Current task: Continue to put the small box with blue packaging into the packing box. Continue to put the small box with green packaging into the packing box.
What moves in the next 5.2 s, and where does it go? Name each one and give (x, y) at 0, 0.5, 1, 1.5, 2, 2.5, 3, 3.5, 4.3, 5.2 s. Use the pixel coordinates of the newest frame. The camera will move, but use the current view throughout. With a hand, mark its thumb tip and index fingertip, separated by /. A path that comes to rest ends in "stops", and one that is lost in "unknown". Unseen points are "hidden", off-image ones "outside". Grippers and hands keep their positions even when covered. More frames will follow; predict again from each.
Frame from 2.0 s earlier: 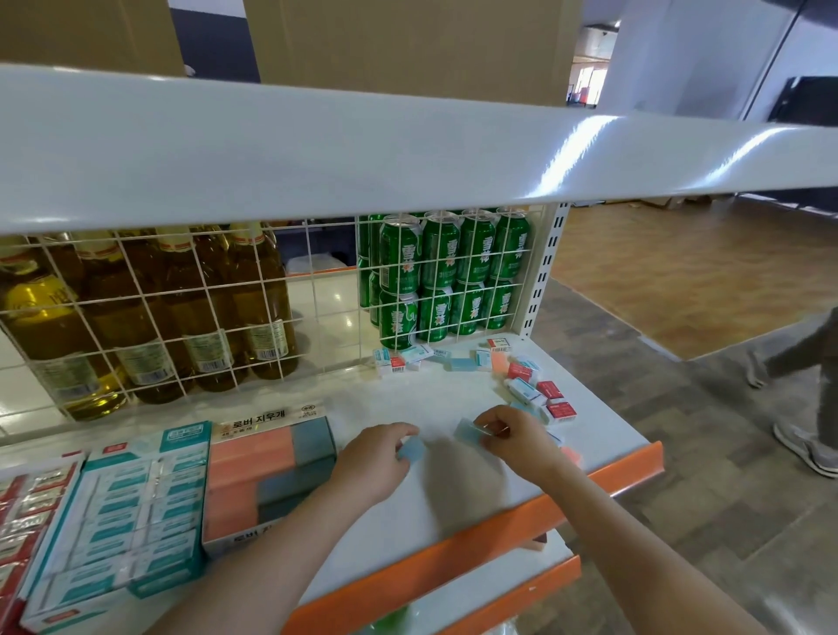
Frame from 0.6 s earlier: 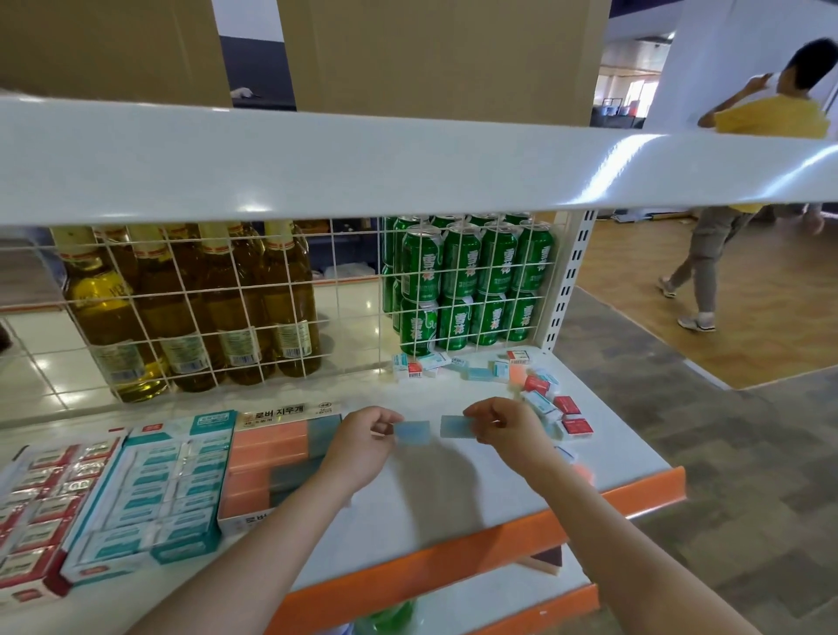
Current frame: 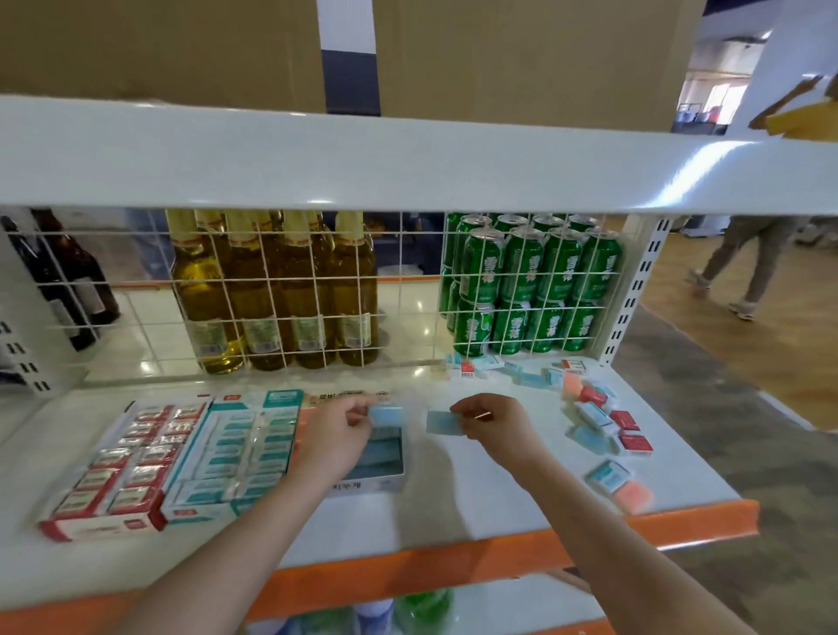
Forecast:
blue eraser: (386, 416) (337, 457) (351, 469) (348, 472) (351, 472) hidden hidden hidden hidden hidden
blue eraser: (445, 423) (388, 453) (384, 465) (387, 468) (385, 468) hidden hidden hidden hidden hidden
green and white wrapped eraser: (608, 477) (608, 477) (608, 477) (608, 477) (608, 477) (608, 477) (608, 477) (608, 477) hidden (648, 436)
left hand: (368, 414)/(382, 394) (318, 447)/(330, 431) (343, 455)/(343, 442) (354, 471)/(352, 449) (348, 476)/(352, 460) (328, 481)/(327, 462) (320, 477)/(319, 471) (339, 459)/(346, 439) (511, 464)/(516, 457) (597, 423)/(590, 405)
right hand: (468, 423)/(454, 412) (407, 436)/(395, 433) (386, 457)/(390, 438) (387, 463)/(385, 455) (386, 468)/(380, 455) (340, 489)/(317, 460) (338, 476)/(326, 474) (380, 463)/(374, 450) (605, 462)/(611, 450) (692, 436)/(673, 427)

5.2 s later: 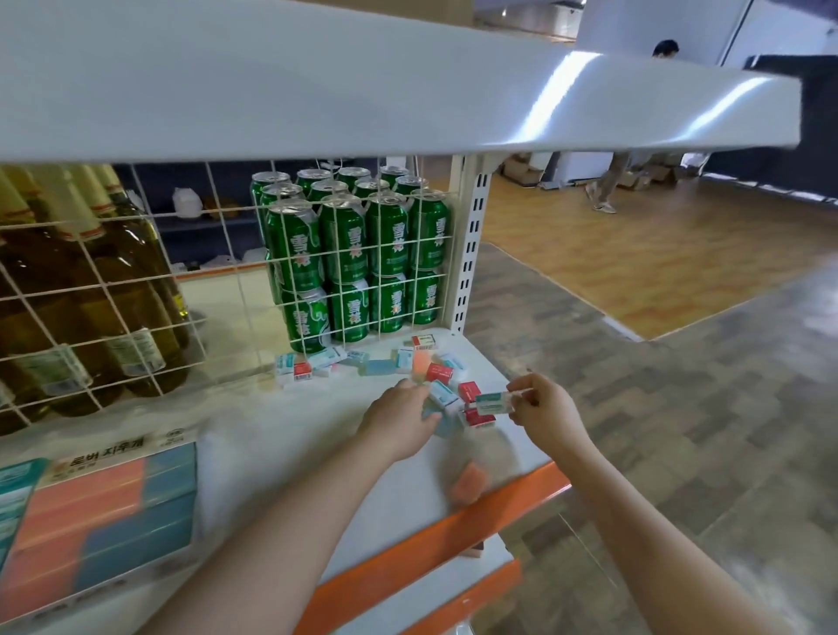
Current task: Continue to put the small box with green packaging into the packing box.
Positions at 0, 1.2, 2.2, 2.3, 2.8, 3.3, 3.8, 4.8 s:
green and white wrapped eraser: (492, 403) (479, 415) (448, 423) (440, 413) (362, 431) (249, 438) outside outside
green and white wrapped eraser: (444, 395) (421, 416) (371, 437) (367, 425) (319, 430) (212, 440) outside outside
left hand: (437, 406)/(433, 385) (415, 422)/(407, 414) (367, 420)/(364, 409) (350, 417)/(350, 400) (294, 434)/(294, 424) (178, 435)/(185, 425) outside outside
right hand: (525, 398)/(509, 392) (487, 414)/(492, 405) (462, 414)/(461, 395) (454, 421)/(443, 395) (402, 425)/(385, 409) (320, 418)/(300, 403) (100, 471)/(87, 460) outside

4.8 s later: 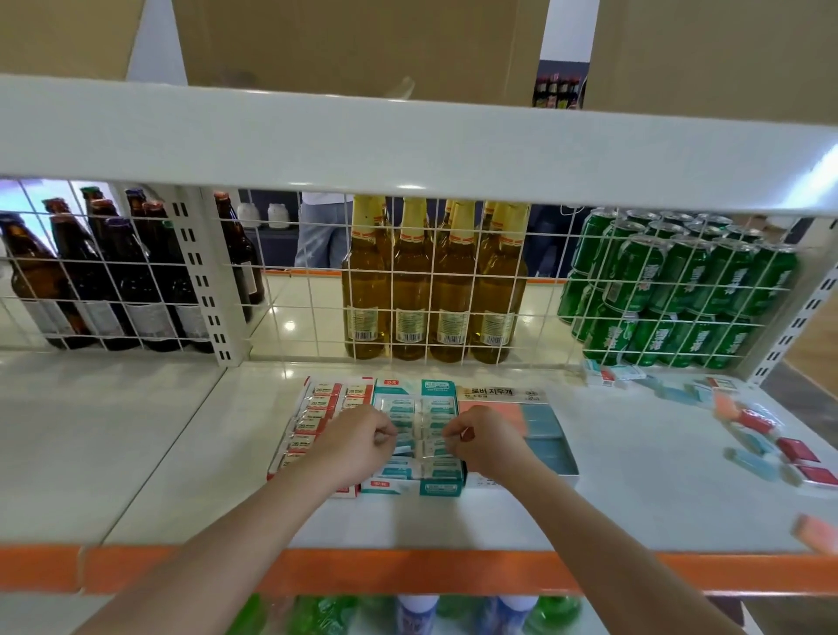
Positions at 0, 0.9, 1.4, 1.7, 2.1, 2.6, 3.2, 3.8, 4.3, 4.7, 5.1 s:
green and white wrapped eraser: (592, 371) (592, 371) (592, 371) (592, 371) (592, 371) (592, 371) (594, 375) (600, 380) (600, 395) (590, 389) (574, 392)
green and white wrapped eraser: (628, 373) (628, 373) (628, 373) (628, 373) (628, 373) (633, 378) (638, 383) (652, 397) (654, 416) (645, 407) (629, 387)
left hand: (398, 428)/(403, 420) (403, 450)/(409, 444) (446, 432)/(454, 425) (514, 424)/(519, 415) (574, 399)/(576, 384) (612, 396)/(591, 359) (609, 384)/(596, 374) (602, 389)/(588, 375) (589, 389)/(587, 388) (576, 382)/(579, 374) (559, 388)/(564, 375)
right hand: (447, 436)/(441, 426) (434, 459)/(433, 437) (496, 433)/(487, 418) (572, 424)/(562, 412) (638, 412)/(624, 400) (630, 386)/(624, 354) (646, 390)/(637, 374) (668, 396)/(664, 405) (679, 413)/(659, 405) (655, 410)/(628, 391) (646, 396)/(636, 374)

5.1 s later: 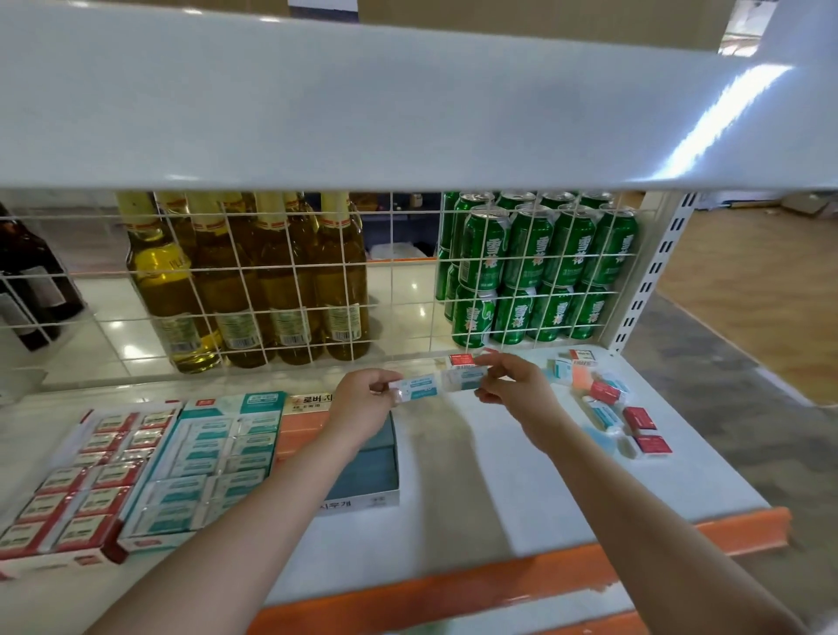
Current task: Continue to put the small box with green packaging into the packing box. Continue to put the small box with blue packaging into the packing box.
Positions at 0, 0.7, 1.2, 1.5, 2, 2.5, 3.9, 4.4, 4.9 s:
green and white wrapped eraser: (416, 388) (364, 411) (230, 441) (187, 459) (205, 457) (205, 461) hidden hidden hidden
green and white wrapped eraser: (467, 377) (427, 409) (297, 435) (261, 448) (253, 451) (245, 458) hidden hidden hidden
left hand: (394, 387)/(403, 371) (333, 405)/(350, 387) (186, 439)/(208, 415) (141, 455)/(165, 430) (176, 444)/(196, 434) (198, 461)/(211, 459) (451, 412)/(457, 396) (508, 403)/(505, 381) (495, 400)/(493, 383)
right hand: (486, 385)/(472, 363) (453, 415)/(439, 401) (325, 431)/(316, 416) (285, 433)/(280, 420) (264, 445)/(270, 432) (232, 465)/(244, 448) (533, 409)/(528, 391) (563, 389)/(561, 370) (549, 381)/(549, 387)

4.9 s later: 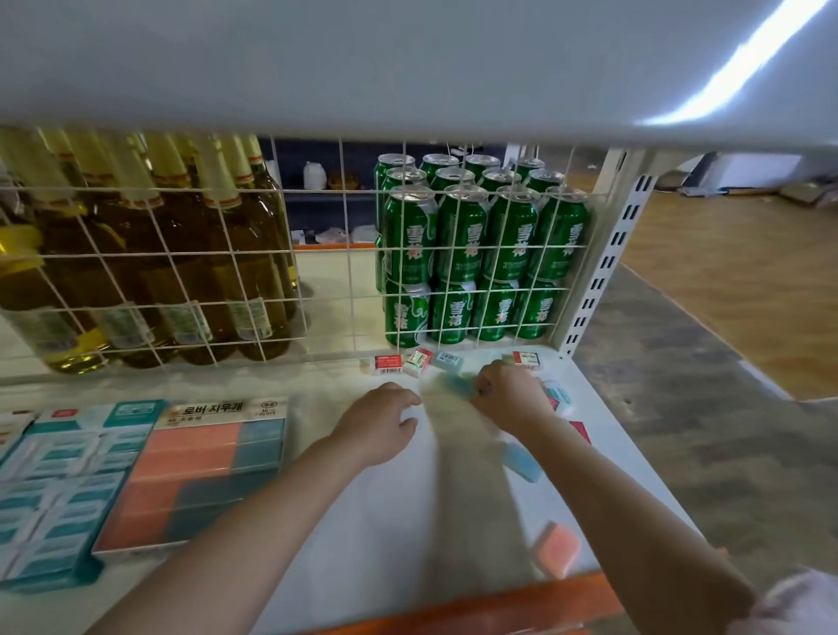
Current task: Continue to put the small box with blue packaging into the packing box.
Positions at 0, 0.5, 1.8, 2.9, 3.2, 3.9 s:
green and white wrapped eraser: (492, 384) (482, 394) (487, 423) (437, 440) (437, 440) (424, 440)
green and white wrapped eraser: hidden hidden (577, 432) (519, 457) (515, 438) (485, 449)
left hand: (416, 411)/(419, 390) (397, 414)/(402, 397) (490, 437)/(488, 446) (429, 449)/(421, 429) (419, 439)/(429, 422) (400, 439)/(412, 427)
right hand: (481, 389)/(481, 395) (489, 396)/(497, 392) (582, 441)/(589, 433) (529, 431)/(535, 457) (549, 433)/(537, 431) (519, 441)/(501, 436)

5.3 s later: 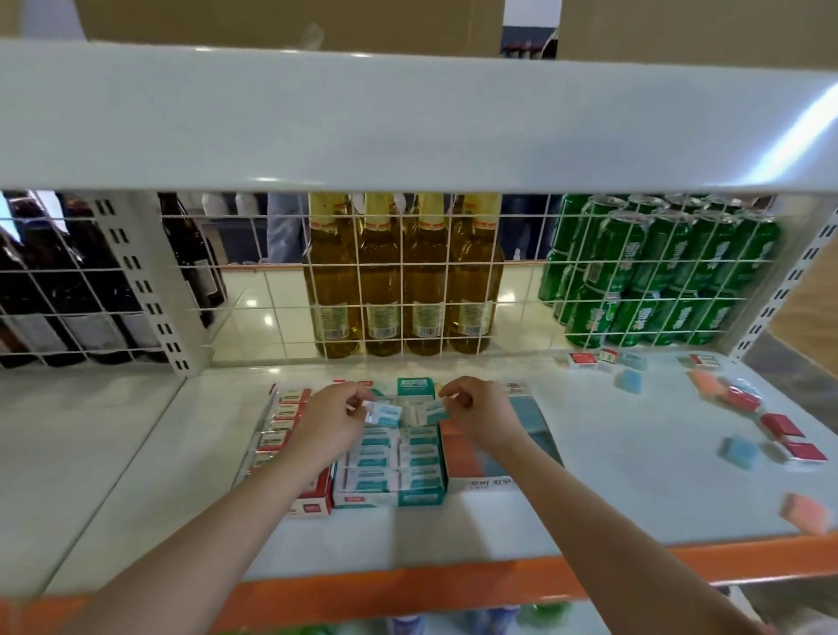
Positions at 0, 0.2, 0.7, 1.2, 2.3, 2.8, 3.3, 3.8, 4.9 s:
blue eraser: (630, 381) (630, 381) (630, 381) (630, 381) hidden (666, 380) (706, 380) (714, 380) (672, 425)
small blue wrapped eraser: (632, 360) (632, 360) (632, 360) (632, 360) (632, 360) (632, 360) (632, 360) (648, 382) (611, 426)
left hand: (368, 400)/(376, 390) (366, 402)/(372, 391) (383, 405)/(389, 394) (392, 420)/(393, 399) (560, 379)/(558, 370) (600, 375)/(595, 364) (656, 382)/(642, 347) (656, 384)/(648, 379) (619, 429)/(609, 413)
right hand: (449, 396)/(440, 391) (435, 402)/(428, 395) (421, 409)/(418, 406) (426, 413)/(422, 404) (627, 388)/(618, 370) (681, 377)/(669, 373) (733, 382)/(706, 366) (740, 390)/(713, 369) (690, 424)/(683, 405)

